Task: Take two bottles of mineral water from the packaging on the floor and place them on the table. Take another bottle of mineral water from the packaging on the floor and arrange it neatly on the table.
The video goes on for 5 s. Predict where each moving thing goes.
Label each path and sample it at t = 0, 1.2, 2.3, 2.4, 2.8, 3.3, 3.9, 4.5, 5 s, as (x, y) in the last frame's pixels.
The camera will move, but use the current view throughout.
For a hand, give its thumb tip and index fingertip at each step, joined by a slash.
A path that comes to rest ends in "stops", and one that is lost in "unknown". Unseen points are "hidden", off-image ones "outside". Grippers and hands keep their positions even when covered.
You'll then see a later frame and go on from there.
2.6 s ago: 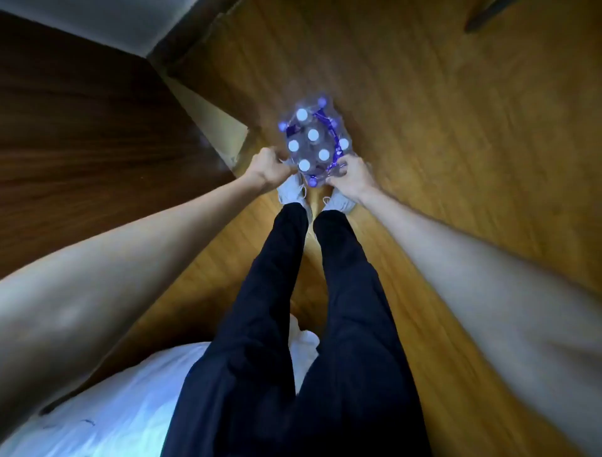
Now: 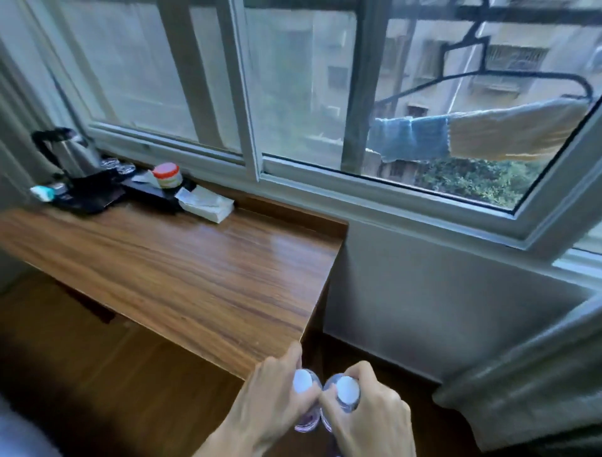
water bottle with white cap and blue label: (305, 400) (98, 235) (138, 205) (140, 205) (145, 202) (150, 206) (154, 205) (150, 199) (150, 199)
water bottle with white cap and blue label: (340, 403) (100, 232) (138, 201) (139, 200) (142, 197) (146, 200) (151, 199) (150, 193) (150, 193)
left hand: (324, 383)/(304, 371) (65, 195)/(42, 192) (98, 161)/(88, 157) (99, 159)/(92, 156) (102, 154)/(98, 154) (100, 157)/(97, 153) (97, 158)/(95, 153) (100, 174)/(105, 168) (163, 278)/(190, 256)
right hand: (313, 410)/(336, 403) (63, 196)/(81, 194) (106, 162)/(117, 168) (107, 161)/(117, 167) (107, 156)/(120, 161) (112, 161)/(121, 162) (108, 161)/(119, 162) (125, 187)/(144, 187) (170, 315)/(205, 315)

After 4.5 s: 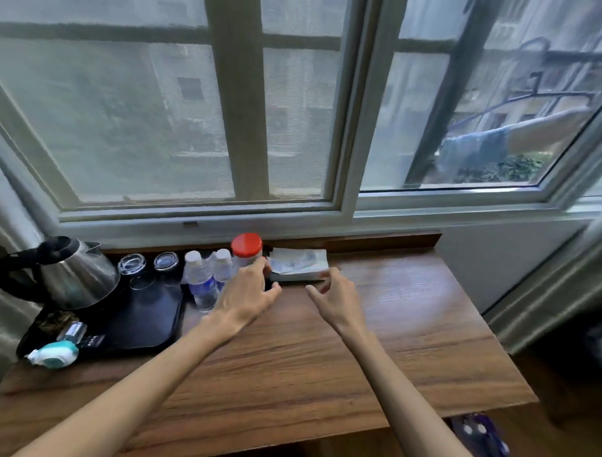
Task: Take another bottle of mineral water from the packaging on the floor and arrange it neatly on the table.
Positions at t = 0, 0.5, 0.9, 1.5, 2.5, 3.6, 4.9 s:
water bottle with white cap and blue label: hidden hidden hidden outside (479, 432) (475, 436) outside
water bottle with white cap and blue label: hidden hidden hidden (488, 432) (488, 432) (488, 435) outside
left hand: (278, 281)/(270, 271) (479, 356)/(466, 321) (571, 399)/(561, 379) (590, 416)/(567, 402) (482, 446)/(469, 424) (479, 443)/(472, 441) outside
right hand: (307, 284)/(319, 274) (530, 384)/(542, 364) outside outside (483, 447)/(484, 431) (480, 428)/(485, 424) outside

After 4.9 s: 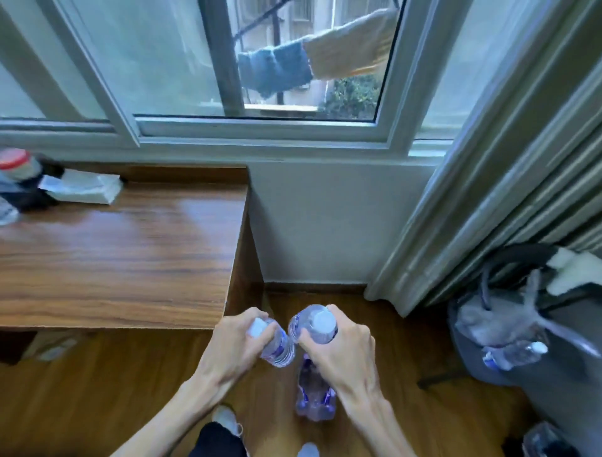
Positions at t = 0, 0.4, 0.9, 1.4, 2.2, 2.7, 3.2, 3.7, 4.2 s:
water bottle with white cap and blue label: (273, 342) (109, 336) outside outside outside outside outside outside outside
water bottle with white cap and blue label: (311, 326) (150, 307) outside outside outside outside outside outside outside
left hand: (273, 325)/(269, 319) (135, 308)/(105, 317) outside outside outside outside outside outside outside
right hand: (302, 331)/(318, 325) (155, 315)/(173, 304) outside/(10, 294) outside outside outside outside outside outside

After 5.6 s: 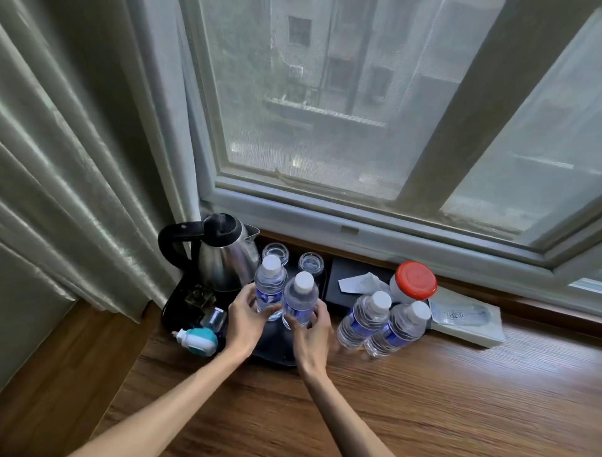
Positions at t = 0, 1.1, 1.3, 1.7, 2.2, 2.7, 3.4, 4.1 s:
water bottle with white cap and blue label: (362, 320) (362, 320) (362, 320) (365, 319) (340, 333) (269, 307) (268, 294) (268, 296)
water bottle with white cap and blue label: (395, 331) (395, 331) (395, 331) (399, 329) (380, 346) (302, 315) (299, 306) (300, 306)
water bottle with white cap and blue label: (270, 287) (277, 266) stops
water bottle with white cap and blue label: (299, 301) (307, 276) stops
left hand: (282, 309)/(267, 290) (284, 317)/(265, 297) (301, 349)/(298, 327) (385, 346)/(367, 317) (355, 350)/(341, 327) (283, 330)/(264, 309) (281, 317)/(264, 296) (279, 321)/(263, 293)
right hand: (282, 309)/(302, 297) (294, 315)/(308, 299) (331, 355)/(339, 345) (377, 338)/(404, 325) (355, 353)/(386, 335) (279, 326)/(302, 310) (279, 318)/(304, 297) (280, 320)/(307, 296)

